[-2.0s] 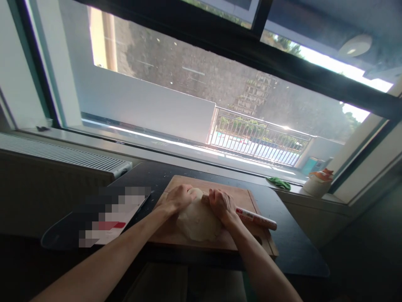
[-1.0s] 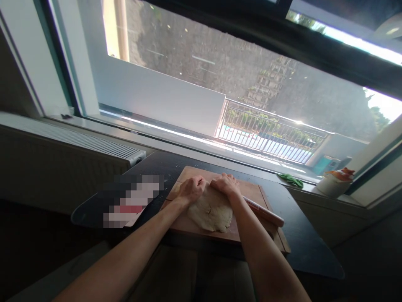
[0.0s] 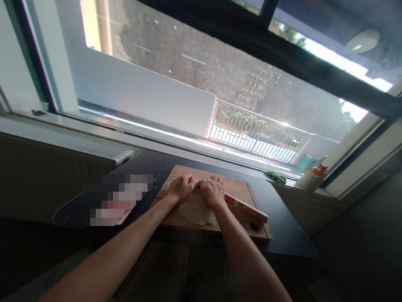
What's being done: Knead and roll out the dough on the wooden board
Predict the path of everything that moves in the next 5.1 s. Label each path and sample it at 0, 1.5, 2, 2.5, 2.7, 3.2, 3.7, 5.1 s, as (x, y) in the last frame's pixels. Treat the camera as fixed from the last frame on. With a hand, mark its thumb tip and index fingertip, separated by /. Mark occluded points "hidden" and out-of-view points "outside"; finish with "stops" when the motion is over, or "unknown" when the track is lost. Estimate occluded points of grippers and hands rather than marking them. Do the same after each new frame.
flattened pale dough: (197, 207) (200, 202) (200, 195) (200, 199) (200, 200) (198, 202) (202, 202) (202, 202)
wooden rolling pin: (232, 201) (247, 198) (248, 197) (246, 193) (234, 197) stops
left hand: (194, 179)/(194, 183) (210, 185)/(201, 187) (201, 176)/(199, 180) unknown
right hand: (205, 179)/(205, 184) (231, 181)/(230, 184) (230, 181)/(229, 184) (227, 172)/(225, 180) (217, 175)/(215, 178) (207, 180)/(209, 180) (212, 176)/(212, 178) (209, 176)/(210, 179)

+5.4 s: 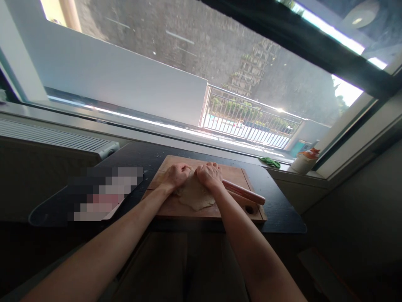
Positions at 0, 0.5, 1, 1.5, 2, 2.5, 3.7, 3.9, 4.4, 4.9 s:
left hand: (189, 169)/(191, 171) (189, 169)/(191, 171) (189, 169)/(191, 172) (189, 169)/(190, 172) (189, 169)/(191, 172) (189, 169)/(191, 172) (189, 169)/(191, 172) (189, 167)/(189, 172) (207, 173)/(202, 175) (194, 167)/(189, 175)
right hand: (201, 167)/(202, 171) (200, 168)/(200, 172) (201, 164)/(203, 168) (201, 165)/(201, 169) (199, 169)/(198, 173) (201, 163)/(202, 167) (203, 161)/(204, 165) (207, 159)/(207, 163) (219, 163)/(218, 171) (217, 163)/(216, 171)

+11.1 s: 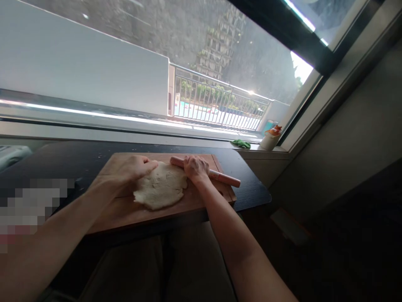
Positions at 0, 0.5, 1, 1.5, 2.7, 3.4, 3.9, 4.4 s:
wooden rolling pin: (205, 172) (199, 174) (196, 177) hidden (200, 174) (199, 176) (200, 171) (197, 167)
left hand: (159, 163)/(149, 168) (146, 164)/(148, 161) (147, 165)/(149, 161) (145, 166)/(148, 161) (144, 166)/(149, 161) (146, 166)/(150, 162) (143, 171)/(143, 160) (149, 176)/(149, 161)
right hand: (187, 155)/(189, 161) (175, 159)/(178, 164) (170, 162)/(173, 166) unknown

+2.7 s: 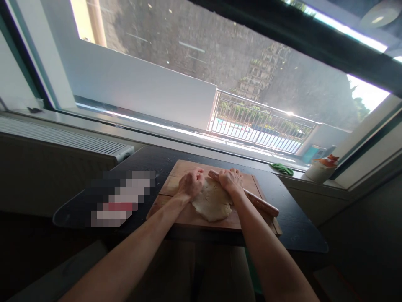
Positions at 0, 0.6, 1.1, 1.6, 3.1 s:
flattened pale dough: (212, 200) (211, 201) (213, 201) (210, 195) (210, 187)
wooden rolling pin: (242, 192) (242, 194) (243, 190) (241, 185) (237, 185)
left hand: (200, 174)/(203, 171) (202, 175)/(203, 172) (200, 179)/(201, 169) (205, 184)/(206, 171) (204, 187)/(205, 169)
right hand: (222, 169)/(223, 176) (220, 172)/(221, 177) (215, 168)/(215, 174) (217, 167)/(217, 170) (218, 175)/(217, 175)

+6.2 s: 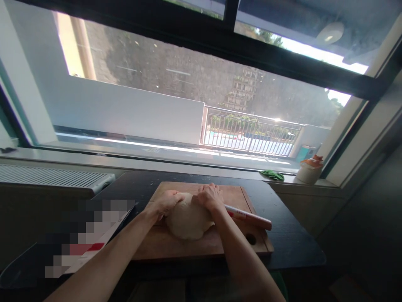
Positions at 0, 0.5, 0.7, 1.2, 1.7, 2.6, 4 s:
wooden rolling pin: (232, 211) (230, 214) (233, 210) (232, 216) (233, 216) (230, 214) (242, 208)
right hand: (204, 185)/(206, 190) (199, 192)/(202, 193) (202, 187)/(208, 186) (200, 190)/(202, 192) (201, 187)/(205, 190) (194, 192)/(196, 195) (215, 184)/(216, 191)

